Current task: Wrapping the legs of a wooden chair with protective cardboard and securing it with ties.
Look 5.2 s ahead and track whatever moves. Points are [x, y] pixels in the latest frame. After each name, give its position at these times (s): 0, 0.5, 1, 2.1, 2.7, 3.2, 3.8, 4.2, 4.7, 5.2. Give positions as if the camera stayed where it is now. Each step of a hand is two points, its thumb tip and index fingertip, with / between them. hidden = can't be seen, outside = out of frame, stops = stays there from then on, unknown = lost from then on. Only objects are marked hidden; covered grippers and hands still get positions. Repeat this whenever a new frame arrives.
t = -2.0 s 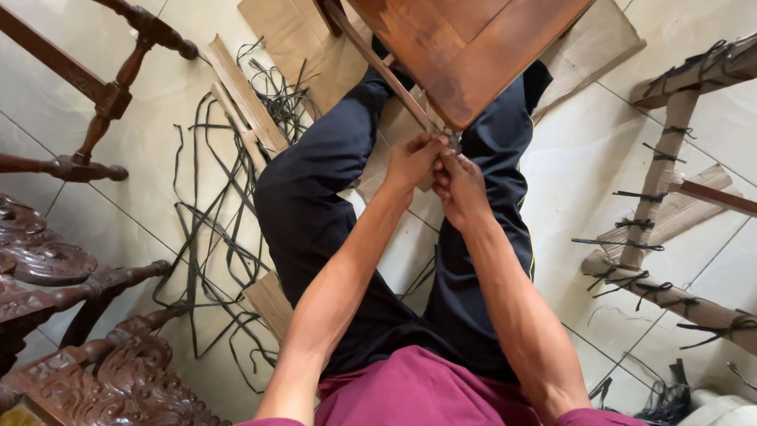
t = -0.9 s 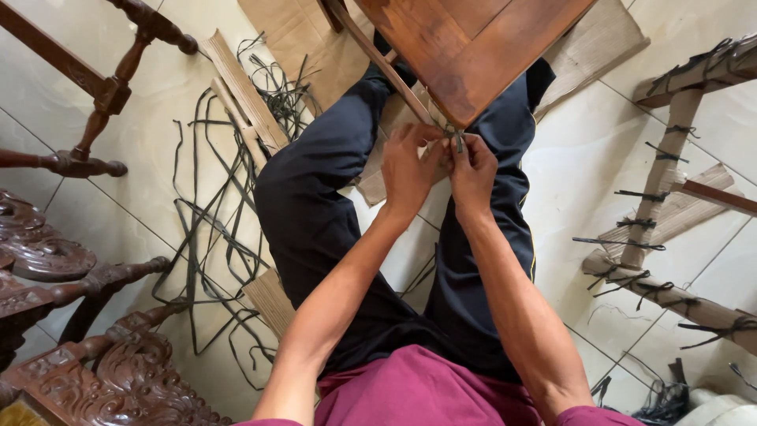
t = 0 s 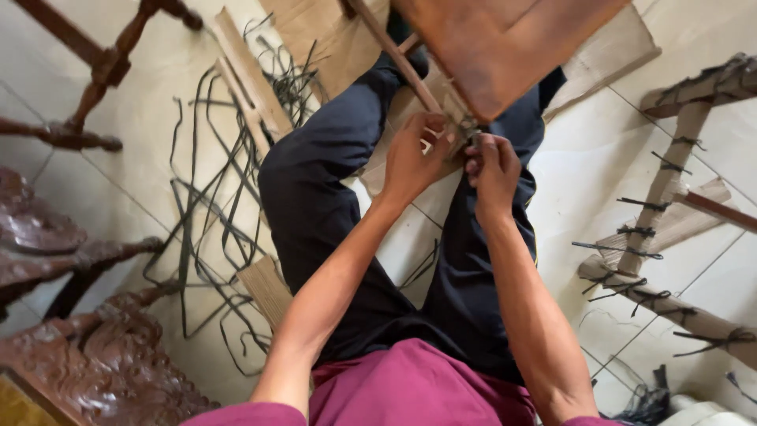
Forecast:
black tie strip: [468, 134] [484, 106] stops
black tie strip: hidden hidden hidden [184, 229] [310, 232] [526, 232] [507, 160] [496, 116] [473, 130] [451, 146]
left hand: [447, 137]/[442, 125] [308, 202]/[307, 196] [286, 245]/[278, 239] [166, 239]/[163, 231] [270, 216]/[271, 203] [363, 150]/[364, 144] [462, 89]/[470, 76] [456, 109]/[455, 110] [434, 150]/[433, 153] [433, 156]/[430, 164]
right hand: [489, 138]/[479, 140] [430, 205]/[428, 206] [427, 214]/[426, 215] [415, 224]/[414, 225] [332, 239]/[323, 207] [567, 175]/[554, 178] [502, 83]/[507, 65] [513, 112]/[514, 115] [481, 136]/[479, 128] [457, 149]/[456, 140]

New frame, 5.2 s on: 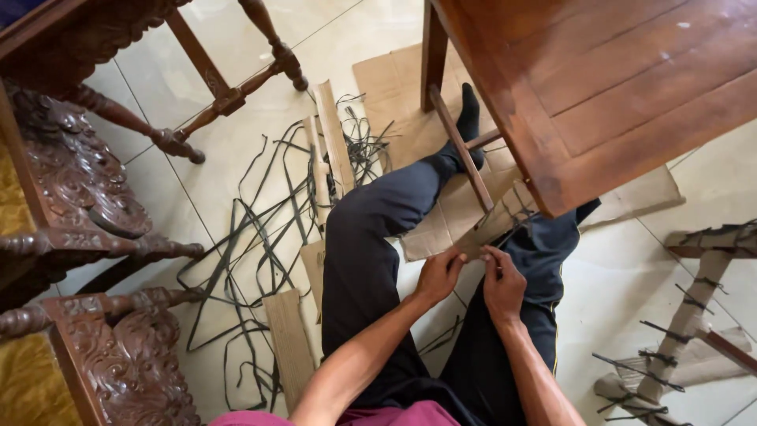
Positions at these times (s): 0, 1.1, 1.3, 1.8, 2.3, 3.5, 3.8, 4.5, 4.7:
black tie strip: [483, 251] [498, 244] [504, 239] [506, 242] [514, 246] [516, 240] [513, 240] [506, 240] [502, 242]
left hand: [464, 255]/[459, 261] [495, 285]/[487, 285] [498, 271]/[491, 272] [494, 240]/[485, 244] [469, 222]/[466, 224] [483, 216]/[482, 215] [495, 229]/[493, 225] [494, 227]/[492, 227] [494, 226]/[495, 232]
right hand: [487, 256]/[488, 248] [497, 258]/[496, 242] [490, 261]/[495, 243] [497, 257]/[502, 254] [535, 254]/[525, 252] [518, 243]/[517, 246] [515, 243]/[513, 245] [508, 248]/[503, 250] [500, 250]/[494, 250]

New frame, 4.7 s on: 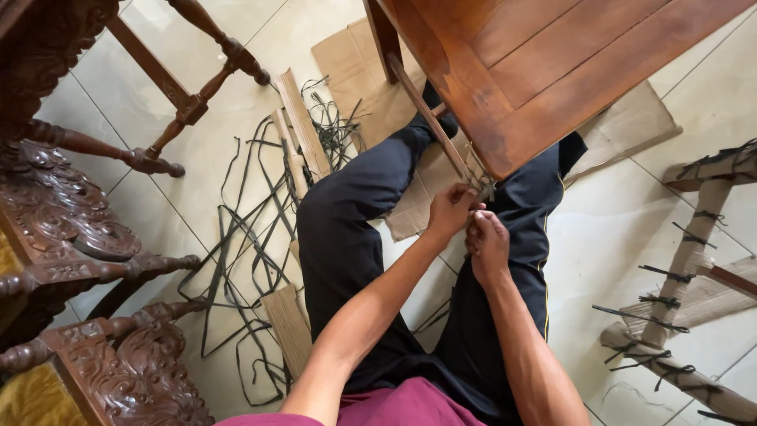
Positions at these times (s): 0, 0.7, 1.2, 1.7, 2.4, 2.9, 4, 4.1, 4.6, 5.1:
left hand: [473, 190]/[476, 196] [471, 196]/[473, 197] [469, 196]/[464, 194] [469, 198]/[468, 194] [455, 182]/[453, 181] [409, 229]/[417, 215] [452, 240]/[453, 236] [452, 241]/[453, 236] [449, 246]/[449, 244] [450, 237]/[450, 238]
right hand: [480, 214]/[473, 215] [481, 203]/[475, 207] [480, 194]/[476, 201] [481, 194]/[476, 205] [492, 202]/[484, 206] [447, 253]/[453, 239] [451, 262]/[451, 256] [448, 262]/[450, 257] [448, 258]/[447, 252] [446, 259]/[449, 245]

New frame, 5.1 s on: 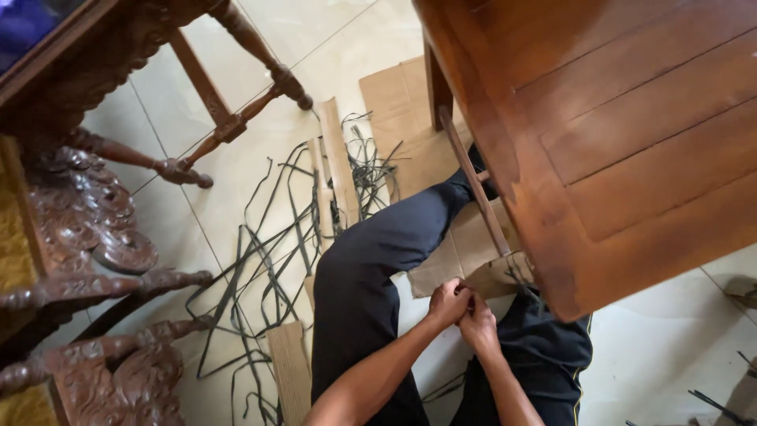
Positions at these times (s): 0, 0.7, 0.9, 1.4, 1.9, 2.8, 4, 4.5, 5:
left hand: [469, 289]/[469, 288] [469, 277]/[474, 279] [468, 280]/[473, 283] [469, 281]/[470, 285] [454, 258]/[457, 256] [332, 259]/[335, 256] [289, 304]/[280, 297] [274, 321]/[261, 311] [271, 333]/[255, 322]
right hand: [461, 310]/[466, 294] [467, 307]/[467, 289] [463, 305]/[466, 290] [462, 306]/[467, 291] [472, 302]/[470, 294] [475, 304]/[473, 298] [471, 312]/[469, 306] stops

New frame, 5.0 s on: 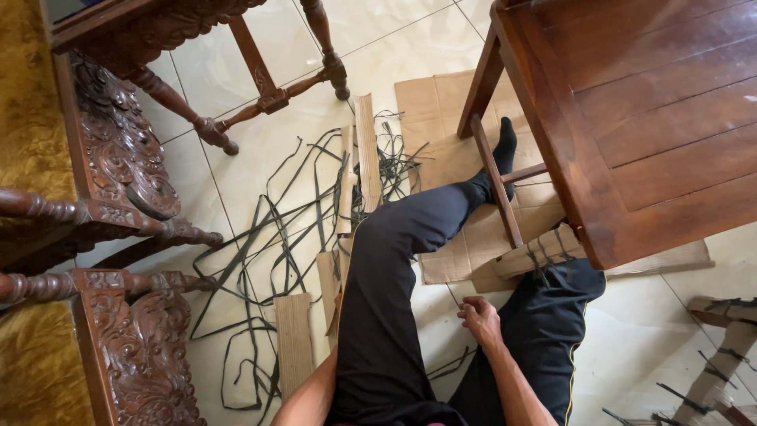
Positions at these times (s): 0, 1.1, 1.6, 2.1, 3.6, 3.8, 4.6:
black tie strip: hidden hidden hidden hidden [491, 322] [497, 311] [506, 353]
short brown cardboard strip: [328, 284] [315, 261] [312, 272] [307, 284] stops
left hand: [282, 288]/[265, 275] [337, 287]/[309, 272] [340, 294]/[308, 286] [352, 287]/[339, 268] [494, 304]/[498, 308] [488, 303]/[485, 309] [460, 277]/[460, 279]
right hand: [466, 304]/[464, 299] [466, 305]/[464, 300] [471, 306]/[467, 302] [465, 313]/[463, 309] [505, 313]/[486, 317] [505, 320]/[499, 312] [576, 319]/[569, 318]

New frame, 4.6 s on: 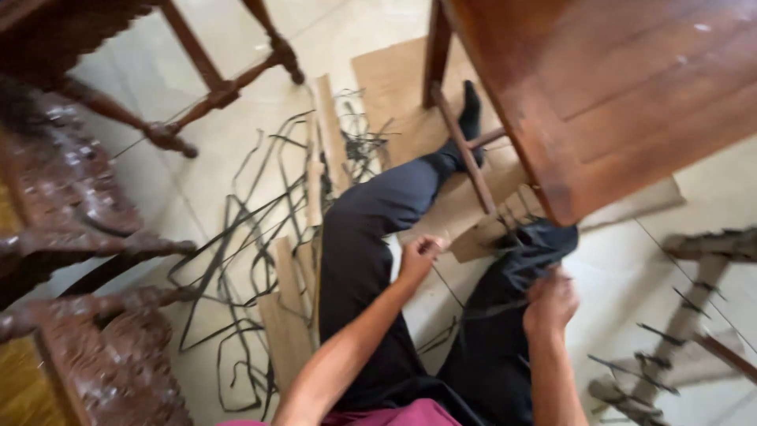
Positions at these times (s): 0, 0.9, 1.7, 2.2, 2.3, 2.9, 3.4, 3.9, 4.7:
black tie strip: [491, 310] hidden [512, 231] [503, 240] [496, 240] [481, 254] [481, 249] [495, 233] [498, 237]
left hand: [440, 242]/[441, 245] [487, 244]/[488, 236] [481, 224]/[483, 222] [474, 237]/[473, 232] [474, 240]/[473, 238] [474, 258]/[475, 252] [474, 269]/[472, 268] [488, 230]/[492, 227] [494, 239]/[486, 241]
right hand: [556, 268]/[549, 268] [562, 240]/[564, 231] [525, 240]/[527, 245] [506, 244]/[513, 242] [504, 243]/[507, 241] [489, 256]/[490, 252] [485, 254]/[482, 241] [496, 251]/[494, 238] [494, 256]/[498, 254]

